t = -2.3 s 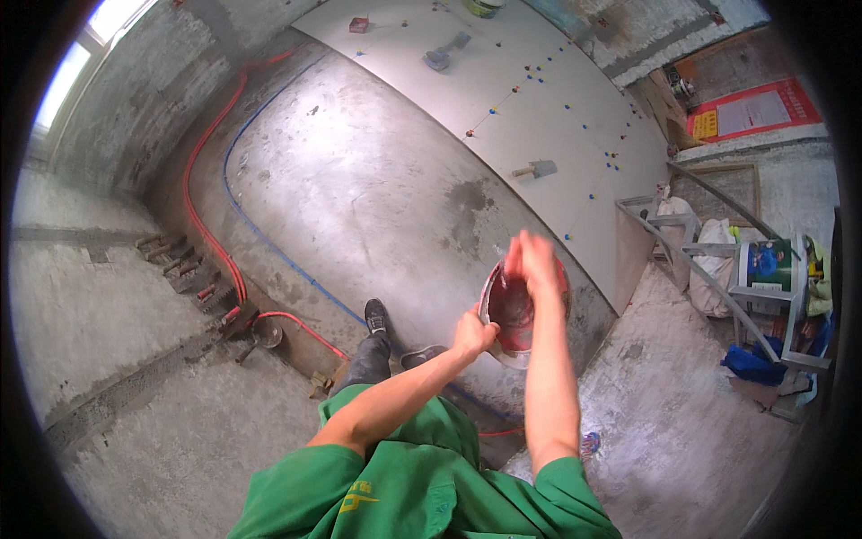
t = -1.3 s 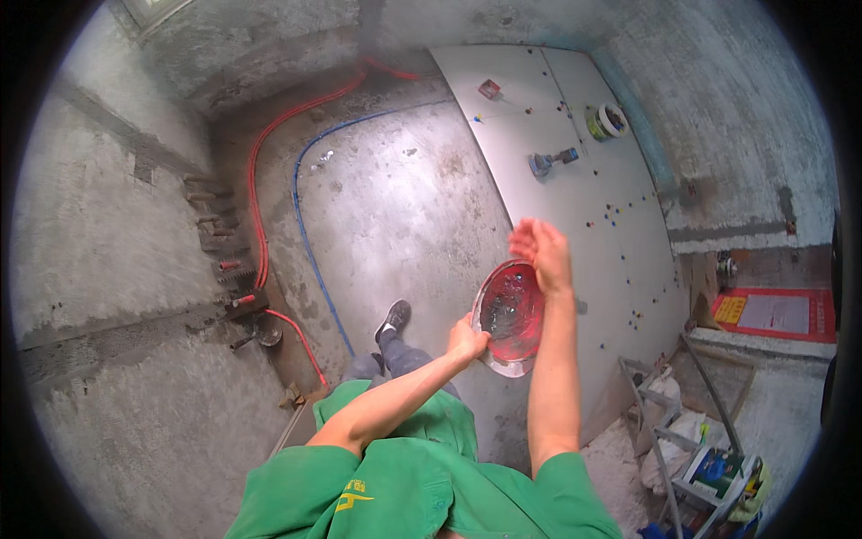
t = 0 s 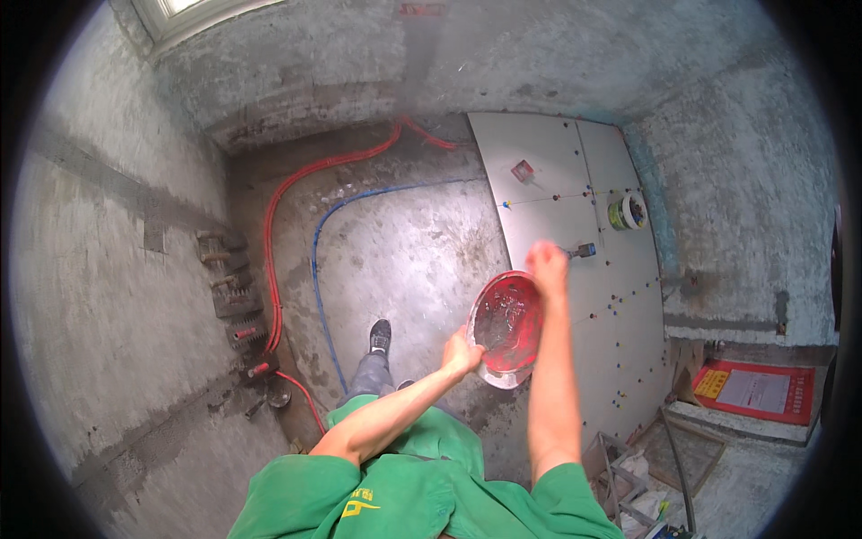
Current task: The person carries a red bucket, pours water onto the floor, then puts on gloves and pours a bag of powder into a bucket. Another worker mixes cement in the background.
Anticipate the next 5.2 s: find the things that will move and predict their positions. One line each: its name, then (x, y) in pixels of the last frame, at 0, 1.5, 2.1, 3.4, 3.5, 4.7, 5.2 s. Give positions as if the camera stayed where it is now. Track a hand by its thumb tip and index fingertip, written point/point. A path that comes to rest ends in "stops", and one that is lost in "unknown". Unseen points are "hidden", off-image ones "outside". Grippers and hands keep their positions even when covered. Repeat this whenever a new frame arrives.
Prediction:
red bowl-shaped bucket: (508, 329) (490, 273) (461, 271) (345, 256) (350, 258) (518, 425) (520, 453)
left hand: (481, 346)/(473, 328) (459, 298)/(452, 283) (436, 300)/(426, 283) (319, 291)/(316, 285) (322, 291)/(320, 286) (498, 418)/(500, 411) (519, 433)/(521, 427)
right hand: (540, 240)/(536, 246) (497, 262)/(496, 268) (317, 8)/(304, 10) (593, 418)/(585, 415) (600, 416)/(593, 414) (522, 415)/(515, 415) (516, 457)/(520, 452)

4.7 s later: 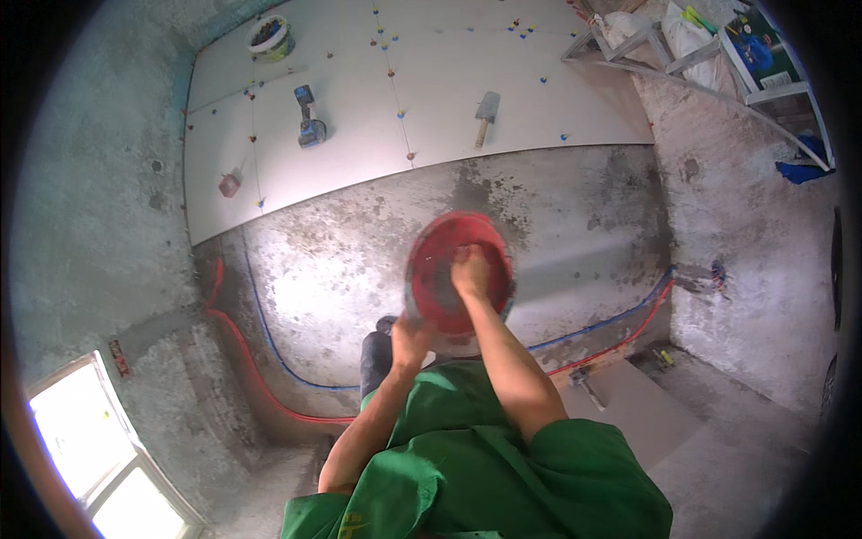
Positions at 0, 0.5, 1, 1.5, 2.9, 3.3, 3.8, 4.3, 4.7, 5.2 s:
red bowl-shaped bucket: (459, 279) (514, 264) (500, 248) (449, 226) (481, 198) (489, 200) (400, 193) (366, 202) (368, 212) (342, 213)
left hand: (433, 321)/(429, 309) (473, 277)/(475, 258) (467, 228)/(482, 213) (426, 194)/(443, 192) (468, 157)/(473, 164) (477, 153)/(482, 160) (408, 150)/(410, 158) (385, 158)/(392, 167) (386, 169)/(393, 177) (370, 171)/(377, 178)
right hand: (462, 249)/(465, 250) (535, 243)/(527, 240) (680, 260)/(668, 266) (453, 265)/(450, 259) (689, 239)/(680, 257) (538, 235)/(530, 236) (492, 321)/(483, 314) (377, 237)/(365, 238) (313, 425)/(323, 415) (351, 249)/(361, 241)

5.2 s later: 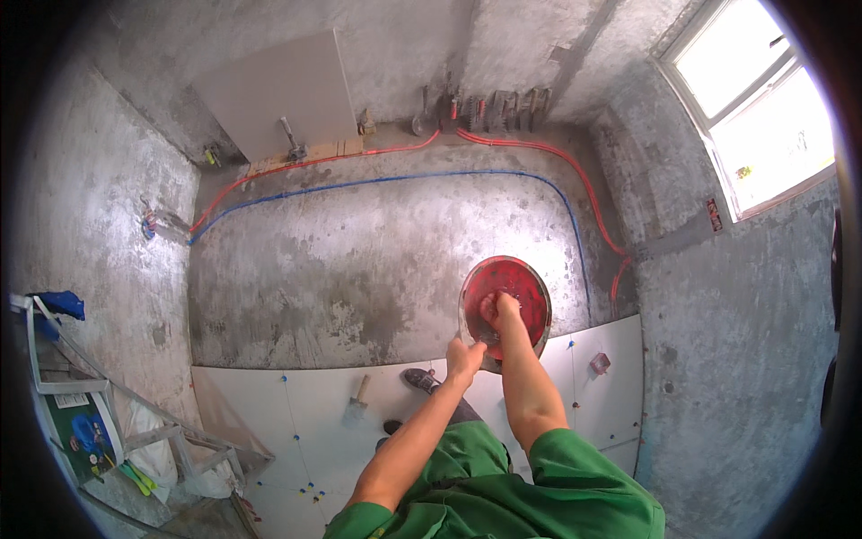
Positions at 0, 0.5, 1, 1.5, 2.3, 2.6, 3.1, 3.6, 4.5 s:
red bowl-shaped bucket: (505, 313) (503, 306) (507, 312) (516, 307) (444, 277) (440, 277) (411, 281) (404, 281) (351, 294)
left hand: (480, 344)/(473, 341) (480, 336)/(474, 330) (486, 342)/(480, 336) (494, 338)/(483, 334) (436, 315)/(425, 308) (437, 315)/(429, 310) (416, 315)/(407, 312) (409, 317)/(400, 314) (366, 325)/(357, 325)
right hand: (498, 287)/(488, 293) (536, 242)/(533, 249) (536, 244)/(526, 247) (531, 278)/(533, 281) (442, 243)/(444, 242) (413, 249)/(411, 258) (337, 217)/(346, 221) (348, 203)/(348, 213) (177, 205)/(184, 212)

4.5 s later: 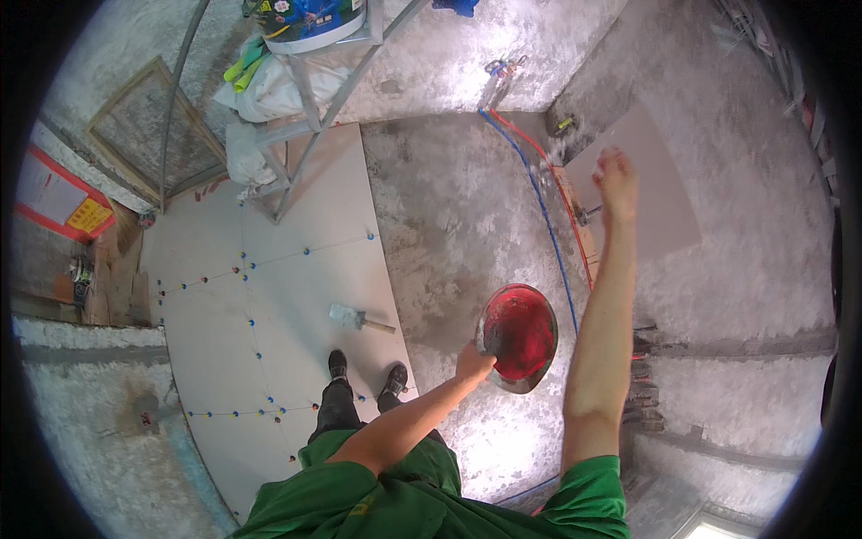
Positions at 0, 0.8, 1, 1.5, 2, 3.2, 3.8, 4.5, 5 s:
red bowl-shaped bucket: (517, 337) (516, 320) (513, 323) (508, 337) (485, 341) (469, 324) (296, 291) (140, 293) (103, 285)
left hand: (492, 356)/(484, 343) (493, 345)/(488, 333) (492, 343)/(482, 333) (482, 361)/(472, 344) (470, 365)/(463, 352) (436, 354)/(420, 334) (280, 333)/(279, 319) (143, 323)/(144, 320) (107, 303)/(110, 304)
right hand: (607, 169)/(594, 171) (567, 211)/(555, 214) (630, 130)/(621, 133) (511, 326)/(515, 335) (463, 254)/(464, 263) (595, 317)/(605, 314) (501, 316)/(508, 318) (310, 228)/(309, 235) (160, 198)/(163, 201)

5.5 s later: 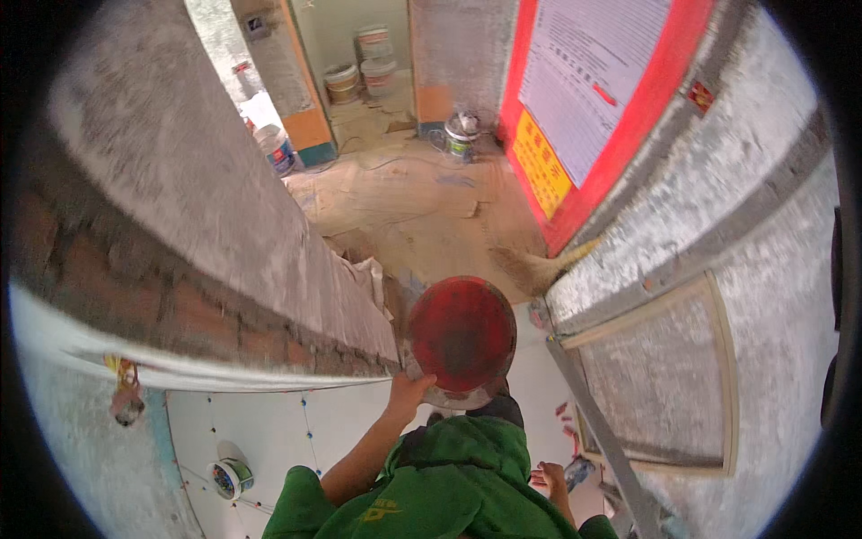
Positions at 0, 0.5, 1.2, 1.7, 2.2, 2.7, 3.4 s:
red bowl-shaped bucket: (459, 341) (419, 241) (335, 191) (272, 199) (230, 221) (200, 241) (173, 226)
left hand: (433, 379)/(429, 367) (418, 279)/(411, 279) (346, 209)/(344, 215) (285, 205)/(283, 210) (240, 222)/(241, 229) (201, 243)/(196, 255) (184, 228)/(171, 230)
right hand: (540, 462)/(536, 467) (571, 264)/(571, 268) (515, 200)/(516, 206) (425, 143)/(426, 146) (364, 124)/(364, 125) (339, 124)/(340, 125) (317, 124)/(318, 125)

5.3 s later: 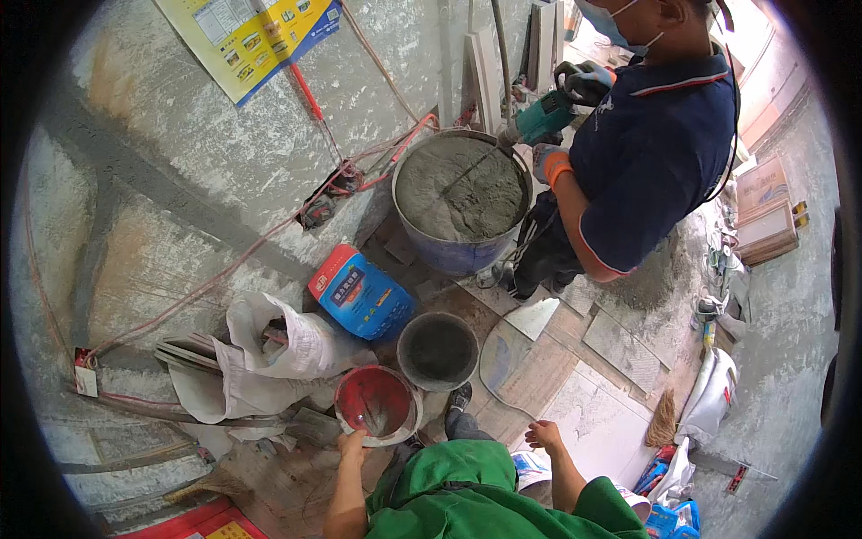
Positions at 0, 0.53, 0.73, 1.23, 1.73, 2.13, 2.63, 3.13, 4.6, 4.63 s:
red bowl-shaped bucket: (376, 404) (371, 410) (372, 410) (374, 410) (374, 411) (374, 410) (374, 410) (368, 420) (355, 302) (355, 302)
left hand: (363, 429)/(356, 425) (361, 436)/(352, 431) (361, 437)/(355, 432) (363, 435)/(357, 430) (364, 435)/(359, 431) (362, 436)/(357, 432) (364, 436)/(359, 433) (360, 444)/(356, 445) (346, 325)/(348, 326) (345, 325)/(348, 327)
right hand: (531, 424)/(528, 427) (528, 423)/(525, 425) (528, 421)/(525, 423) (528, 419)/(526, 422) (527, 420)/(525, 423) (527, 417)/(526, 420) (527, 419)/(525, 422) (531, 417)/(528, 420) (512, 478)/(511, 483) (512, 477)/(511, 482)

